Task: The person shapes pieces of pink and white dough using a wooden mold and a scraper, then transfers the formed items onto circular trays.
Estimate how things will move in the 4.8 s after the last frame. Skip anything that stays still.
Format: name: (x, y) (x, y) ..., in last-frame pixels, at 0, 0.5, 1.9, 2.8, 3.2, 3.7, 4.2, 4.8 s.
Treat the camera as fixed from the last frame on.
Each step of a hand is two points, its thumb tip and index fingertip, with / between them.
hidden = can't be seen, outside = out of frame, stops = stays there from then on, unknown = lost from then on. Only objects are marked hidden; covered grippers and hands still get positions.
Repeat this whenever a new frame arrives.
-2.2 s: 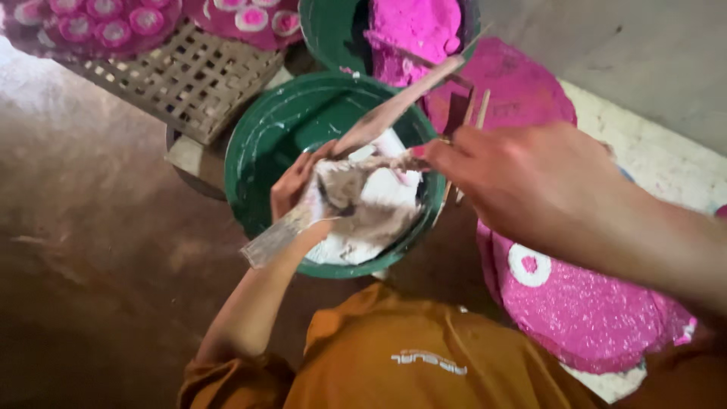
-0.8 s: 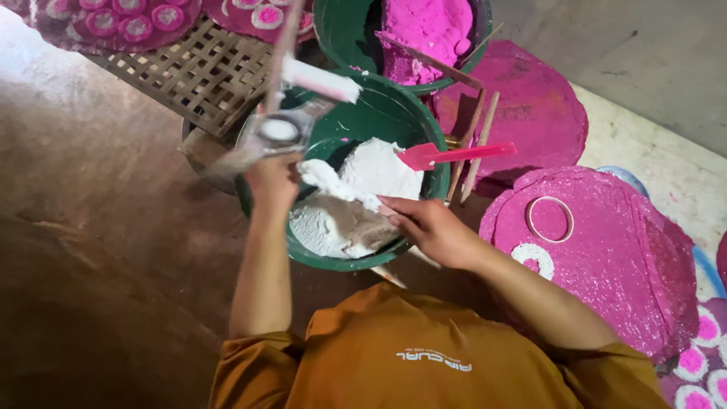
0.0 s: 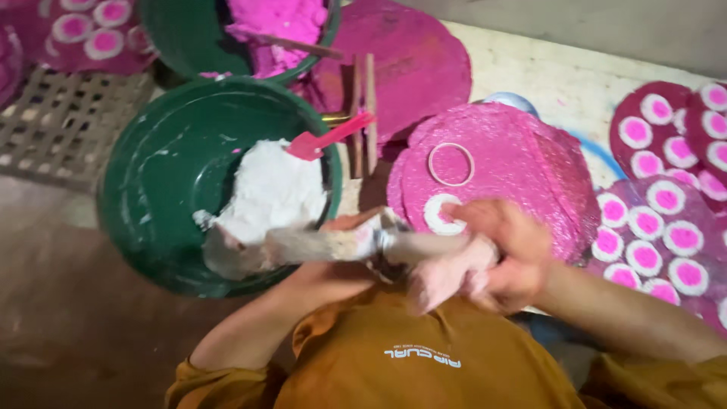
wooden dough press with brass nozzle: (386, 248) (488, 214) (509, 230) (492, 186) (488, 172) (561, 209) (636, 209) (518, 165)
thin guide ring: (451, 165) (451, 165) (451, 165) (451, 165) (451, 165) (451, 165) (473, 185) (476, 154)
left hand: (398, 267)/(397, 239) (475, 242)/(476, 215) (434, 143)/(491, 117) (414, 123)/(429, 125) (406, 98)/(425, 103) (470, 186)/(467, 149) (471, 210)/(474, 149) (444, 75)/(485, 80)
right hand: (457, 268)/(458, 267) (552, 283)/(497, 242) (569, 245)/(506, 272) (530, 199)/(538, 247) (519, 191)/(517, 220) (617, 234)/(574, 262) (704, 255)/(604, 243) (557, 180)/(535, 220)

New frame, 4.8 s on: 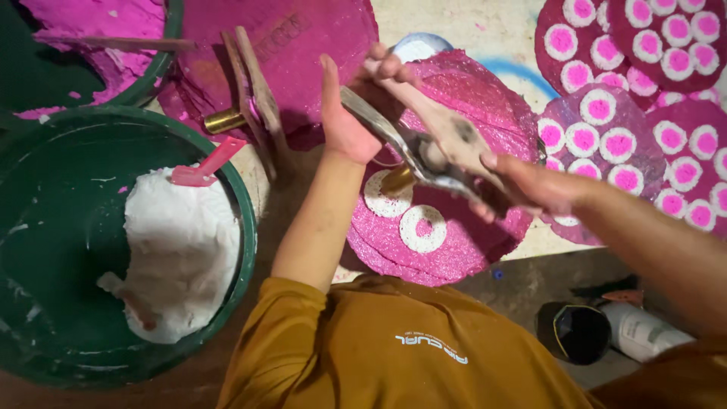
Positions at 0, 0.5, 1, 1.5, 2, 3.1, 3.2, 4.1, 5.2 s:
wooden dough press with brass nozzle: (437, 148) (406, 116) (403, 108) (445, 83) (543, 133) (591, 180) (585, 178) (412, 116) (472, 110)
thin guide ring: (389, 145) (389, 145) (389, 145) (389, 145) (389, 145) (408, 137) (406, 135) (409, 146) (409, 146)
left hand: (323, 58)/(375, 55) (310, 66)/(328, 74) (307, 49)/(322, 61) (341, 42)/(376, 52) (366, 186)/(346, 162) (406, 140)/(395, 97) (391, 135)/(392, 100) (331, 51)/(343, 69) (398, 63)/(407, 65)
right hand: (483, 155)/(471, 196) (445, 119)/(463, 161) (434, 121)/(441, 141) (482, 103)/(489, 120) (589, 187)/(522, 179) (622, 232)/(560, 201) (618, 232)/(557, 203) (447, 125)/(457, 153) (516, 117)/(518, 151)

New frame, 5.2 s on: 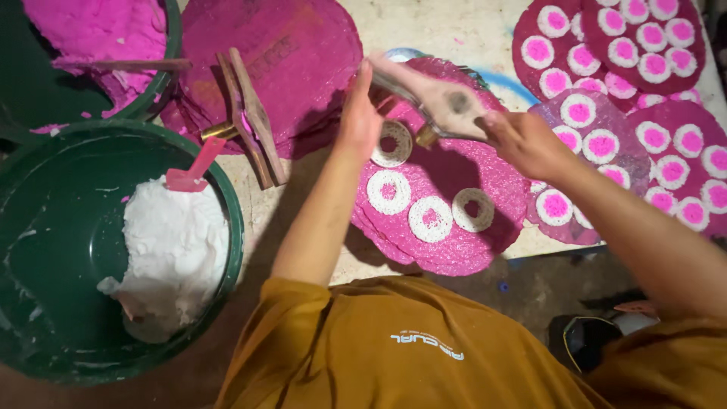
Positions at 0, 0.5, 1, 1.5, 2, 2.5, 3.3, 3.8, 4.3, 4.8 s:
wooden dough press with brass nozzle: (445, 108) (532, 146) (563, 170) (486, 333) (248, 323) outside outside outside (99, 319) (75, 322)
wooden scraper stick: (125, 304) (125, 304) (125, 304) (125, 304) (125, 304) (125, 304) (123, 322) (90, 290) (75, 342) (63, 340)
thin guide ring: (389, 143) (387, 139) (433, 154) (441, 160) stops
left hand: (372, 68)/(383, 71) (399, 162)/(374, 108) (458, 190)/(460, 108) (487, 337)/(506, 314) (259, 355)/(271, 325) (6, 328)/outside (14, 323)/outside (33, 324)/outside (134, 319)/(85, 285) (112, 323)/(53, 282)
right hand: (486, 112)/(493, 145) (562, 182)/(517, 196) (565, 219)/(539, 219) (555, 340)/(538, 266) (447, 270)/(448, 237) (124, 279)/(95, 262) (147, 325)/(137, 326) (150, 288)/(141, 280) (109, 340)/(84, 330) (96, 345)/(76, 333)

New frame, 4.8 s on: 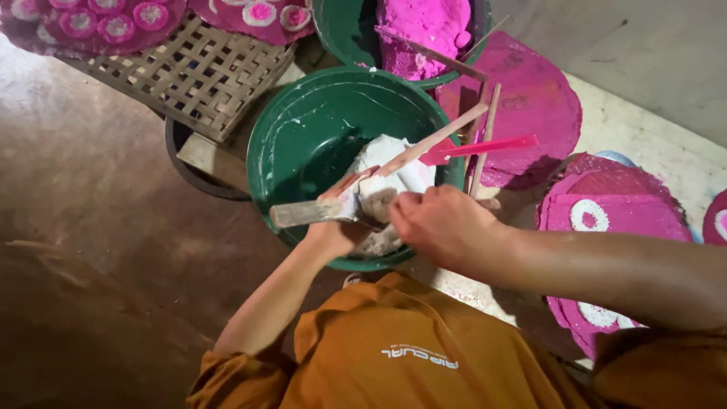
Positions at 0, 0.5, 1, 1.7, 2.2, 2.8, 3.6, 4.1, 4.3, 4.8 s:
wooden dough press with brass nozzle: (369, 199) (356, 181) (313, 167) (308, 137) (439, 193) (607, 317) outside outside outside (718, 246)
wooden scraper stick: (392, 207) (382, 183) (329, 121) (347, 177) (366, 194) (386, 212) stops
left hand: (388, 216)/(380, 164) (373, 203)/(356, 142) (324, 162)/(305, 130) (323, 142)/(284, 104) (410, 237)/(435, 225) (591, 348)/(602, 324) (631, 275)/(647, 267) outside (707, 174)/(725, 178) (649, 161)/(662, 170)
right hand: (422, 225)/(412, 208) (427, 198)/(414, 185) (400, 178)/(379, 146) (377, 208)/(371, 183) (535, 193)/(478, 130) (666, 359)/(700, 332) outside outside/(723, 353) outside outside

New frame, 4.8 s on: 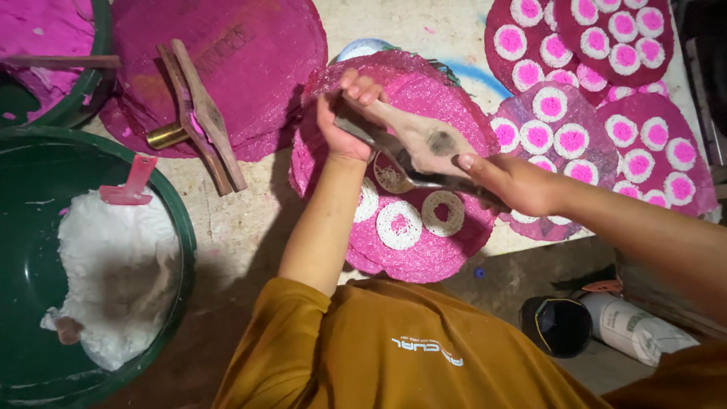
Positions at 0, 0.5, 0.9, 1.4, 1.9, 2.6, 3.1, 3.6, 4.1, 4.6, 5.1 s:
wooden dough press with brass nozzle: (423, 148) (410, 140) (508, 152) (601, 220) (609, 232) (583, 207) (580, 239) (459, 219) (432, 196) (419, 180) (545, 204)
thin guide ring: (396, 170) (396, 170) (396, 170) (415, 170) (459, 161) (459, 161) (413, 215) (418, 225) (418, 225) (418, 225) (421, 213)
left hand: (326, 89)/(343, 92) (308, 65)/(328, 70) (413, 120)/(417, 119) (423, 204)/(414, 132) (387, 181)/(364, 128) (300, 145)/(287, 114) (384, 220)/(393, 204) (355, 122)/(397, 145) (341, 130)/(363, 147) (328, 112)/(351, 130) (417, 236)/(420, 167)
right hand: (465, 156)/(482, 199) (443, 154)/(454, 186) (547, 169)/(533, 205) (642, 271)/(563, 253) (636, 297)/(573, 253) (615, 263)/(545, 238) (610, 304)/(543, 260) (503, 218)/(483, 258) (470, 212)/(482, 239) (449, 198)/(453, 206) (579, 246)/(541, 256)

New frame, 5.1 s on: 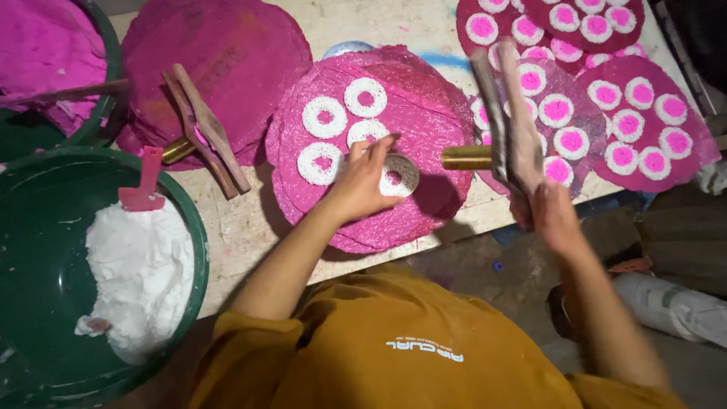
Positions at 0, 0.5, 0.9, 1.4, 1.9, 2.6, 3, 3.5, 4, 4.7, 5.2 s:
wooden dough press with brass nozzle: (513, 153) (551, 193) (556, 187) (548, 182) (444, 318) (34, 375) outside outside outside outside (1, 344)
wooden scraper stick: (98, 326) (98, 326) (98, 326) (98, 326) (98, 326) (68, 345) (51, 356) (37, 345) (51, 405) outside outside
thin guide ring: (395, 176) (390, 174) (409, 131) (398, 128) (409, 119) stops
left hand: (400, 203)/(391, 137) (389, 200)/(399, 139) (417, 155)/(416, 103) (420, 148)/(422, 106) (442, 311)/(452, 290) outside/(56, 379) outside outside outside (23, 345)/outside (15, 324)/outside
right hand: (550, 183)/(522, 205) (575, 234)/(527, 229) (576, 229)/(530, 219) (556, 226)/(527, 233) (509, 333)/(484, 252) (150, 210)/(131, 218) (101, 343)/(91, 306) (71, 320)/(85, 311) (82, 370)/(101, 360) outside outside

